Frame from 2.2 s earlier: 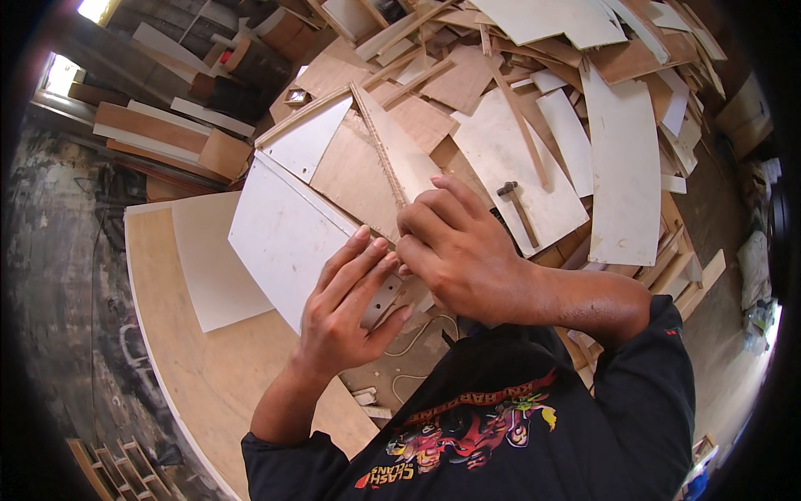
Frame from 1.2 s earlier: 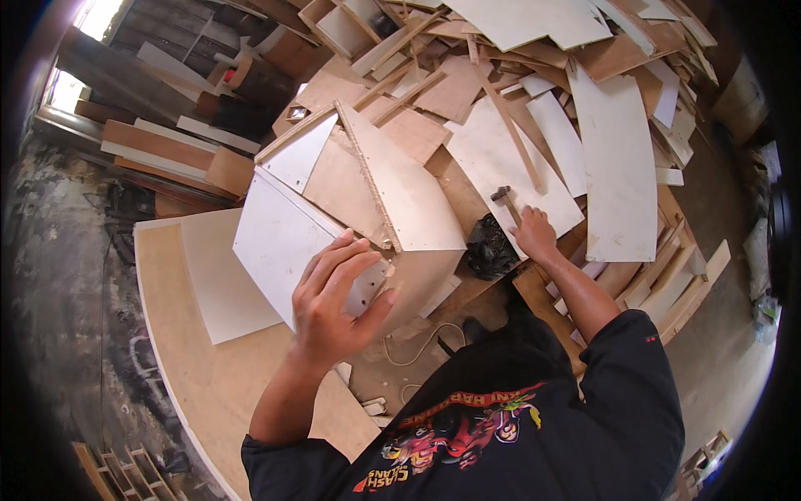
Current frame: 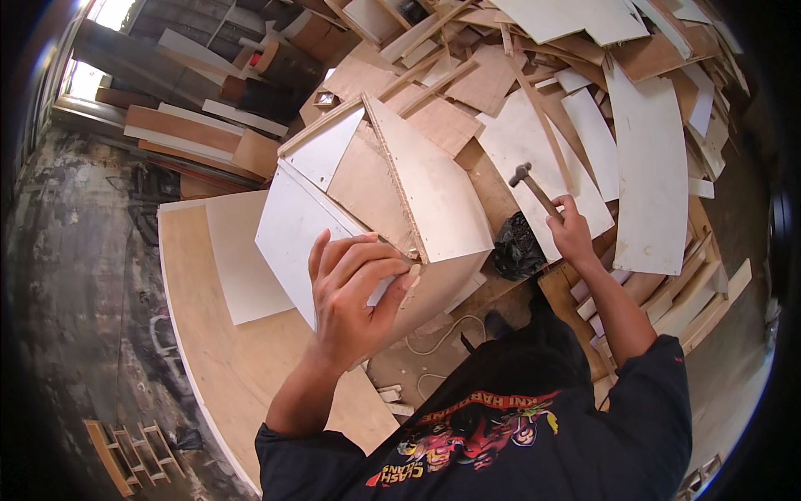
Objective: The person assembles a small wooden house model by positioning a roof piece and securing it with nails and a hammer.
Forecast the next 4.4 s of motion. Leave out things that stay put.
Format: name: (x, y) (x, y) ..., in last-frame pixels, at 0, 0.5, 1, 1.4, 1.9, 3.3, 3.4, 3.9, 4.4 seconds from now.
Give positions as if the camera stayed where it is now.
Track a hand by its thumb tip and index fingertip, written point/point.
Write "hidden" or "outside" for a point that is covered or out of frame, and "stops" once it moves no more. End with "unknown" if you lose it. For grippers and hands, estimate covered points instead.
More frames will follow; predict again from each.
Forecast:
ball-peen hammer with wooden handle: (539, 194) (472, 266) (477, 263) (472, 267) (467, 273) (471, 272) (464, 275) (466, 285) (466, 288)
left hand: (405, 277)/(400, 269) (419, 288)/(403, 266) stops
right hand: (551, 219)/(557, 209) (522, 304)/(506, 258) (524, 303)/(510, 258) (527, 302)/(506, 259) (532, 308)/(502, 264) (535, 307)/(505, 266) (533, 308)/(499, 270) (532, 317)/(500, 280) (536, 322)/(501, 284)

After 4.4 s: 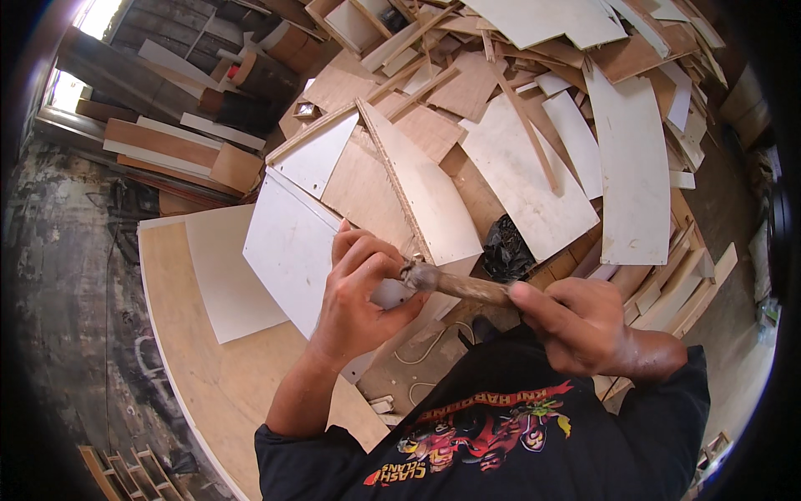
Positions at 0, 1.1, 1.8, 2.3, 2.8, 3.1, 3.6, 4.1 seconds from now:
ball-peen hammer with wooden handle: (473, 288) (462, 290) (520, 251) (479, 282) (489, 290) (471, 291) stops
left hand: (417, 292)/(401, 281) (419, 289)/(390, 262) stops
right hand: (541, 318)/(508, 282) (536, 326)/(501, 289) (536, 305)/(550, 267) (515, 322)/(510, 275) (517, 331)/(511, 279) (516, 330)/(508, 281) (515, 332)/(506, 284) (513, 333)/(502, 285)

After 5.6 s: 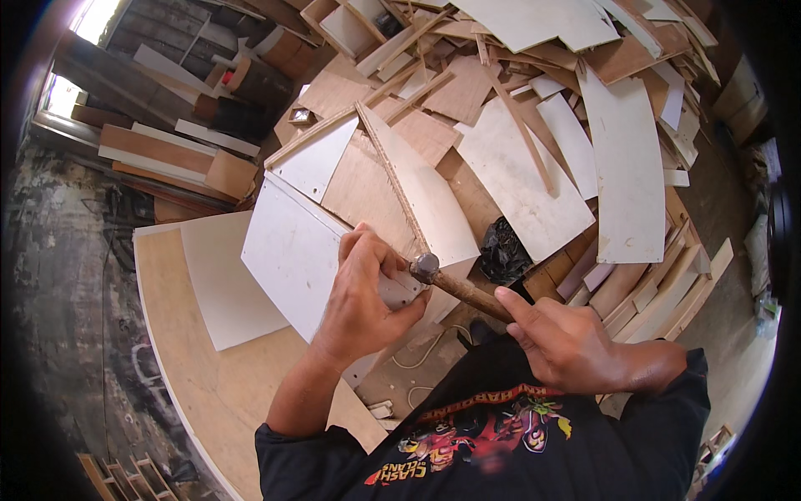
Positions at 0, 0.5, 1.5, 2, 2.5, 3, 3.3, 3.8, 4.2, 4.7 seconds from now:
ball-peen hammer with wooden handle: (471, 294) (469, 298) (475, 295) (466, 293) (505, 272) (505, 252) (508, 251) (488, 286) (483, 272) (476, 293)
left hand: (417, 293)/(394, 267) (417, 291)/(396, 266) (417, 292)/(391, 248) (414, 292)/(390, 246) (420, 291)/(396, 254) (417, 289)/(411, 275) (412, 290)/(404, 272) (412, 294)/(402, 274) (413, 297)/(402, 268) (416, 299)/(411, 277)
right hand: (512, 338)/(503, 288) (514, 342)/(503, 293) (508, 334)/(504, 296) (520, 343)/(495, 302) (508, 313)/(514, 272) (514, 288)/(518, 256) (517, 288)/(520, 254) (515, 317)/(512, 278) (507, 316)/(507, 280) (513, 339)/(497, 298)

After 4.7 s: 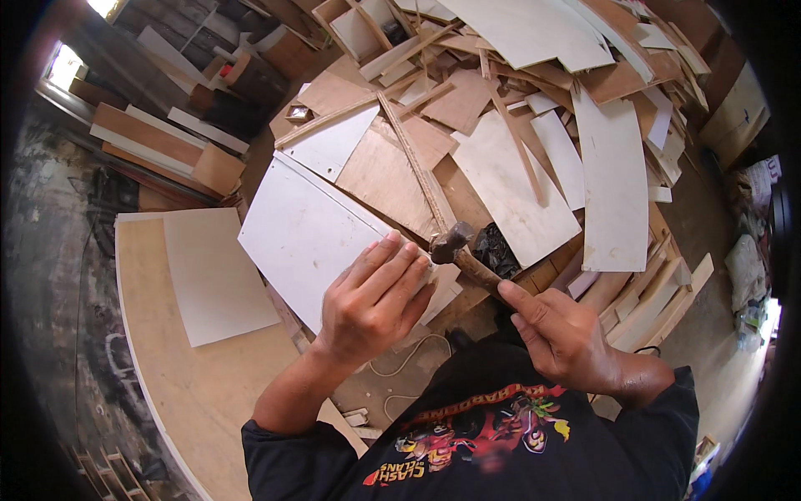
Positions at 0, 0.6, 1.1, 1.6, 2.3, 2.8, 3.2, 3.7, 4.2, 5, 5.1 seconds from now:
ball-peen hammer with wooden handle: (484, 276) (474, 281) (477, 276) (478, 274) (478, 277) (427, 341) (301, 373) (278, 286) (322, 178) (330, 177) (335, 176)
black-handled pliers: hidden hidden hidden hidden hidden hidden (309, 154) (309, 154) (309, 154) (311, 168) (315, 176)
right hand: (518, 322)/(507, 277) (519, 334)/(497, 287) (521, 333)/(500, 285) (520, 333)/(503, 285) (520, 331)/(503, 283) (442, 367)/(440, 332) (332, 387)/(326, 367) (286, 297)/(291, 291) (319, 189)/(324, 187) (326, 185)/(335, 189) (330, 185)/(339, 189)

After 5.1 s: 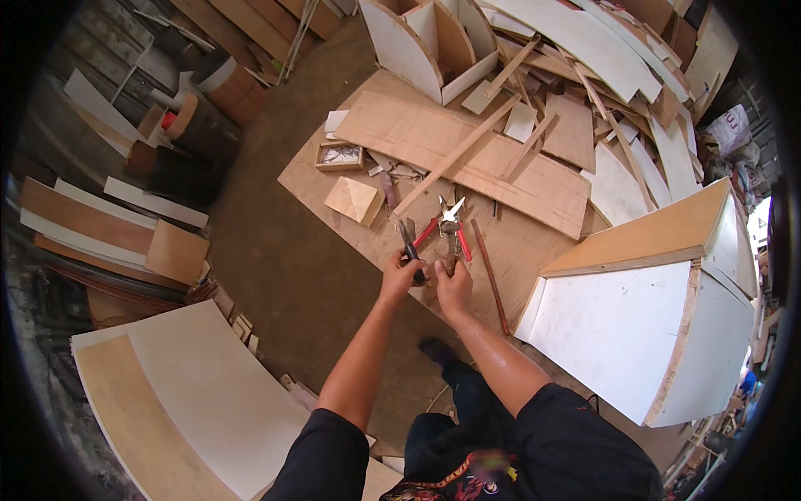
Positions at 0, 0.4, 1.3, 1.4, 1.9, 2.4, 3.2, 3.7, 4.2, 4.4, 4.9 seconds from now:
ball-peen hammer with wooden handle: (451, 248) (494, 253) (496, 259) (496, 259) (458, 287) (550, 458) (736, 380) (746, 329) (740, 288) (741, 283) (734, 289)
black-handled pliers: (412, 253) (436, 252) (433, 251) (431, 253) (441, 343) outside hidden (753, 347) (760, 320) (762, 313) (749, 331)
left hand: (421, 259)/(414, 250) (445, 268)/(425, 254) (439, 264)/(425, 250) (435, 263)/(425, 250) (443, 358)/(435, 321) outside (720, 405)/(729, 396) (736, 349)/(744, 334) (739, 334)/(751, 310) (733, 336)/(751, 315) (726, 340)/(714, 315)
right hand: (436, 262)/(444, 263) (472, 266)/(493, 250) (466, 265)/(476, 263) (472, 267)/(482, 263) (441, 309)/(445, 310) (542, 477)/(527, 479) (720, 420)/(731, 385) (736, 363)/(743, 329) (737, 312)/(737, 294) (738, 303)/(737, 297) (731, 311)/(732, 304)

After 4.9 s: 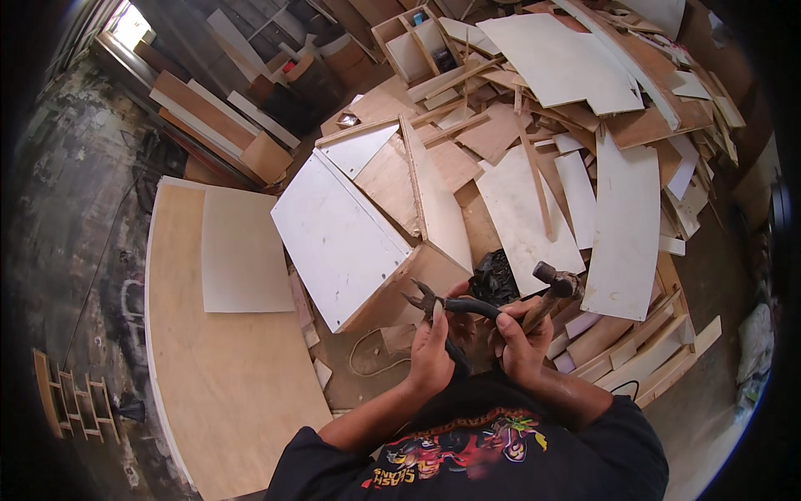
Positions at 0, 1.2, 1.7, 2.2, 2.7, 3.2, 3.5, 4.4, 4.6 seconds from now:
ball-peen hammer with wooden handle: (543, 307) (521, 246) (487, 230) (468, 231) (469, 219) (468, 207) (456, 232) (459, 230) (470, 219)
black-handled pliers: (451, 319) (460, 282) (464, 275) (468, 274) stops
left hand: (432, 309)/(458, 288) (434, 272)/(465, 266) (440, 263)/(468, 258) (445, 262)/(473, 257) stops
right hand: (502, 316)/(510, 310) (517, 275)/(517, 249) (511, 261)/(494, 223) (502, 260)/(470, 215) (501, 258)/(472, 205) (498, 251)/(466, 202) (501, 257)/(465, 209) (502, 259)/(467, 212) (496, 263)/(467, 210)

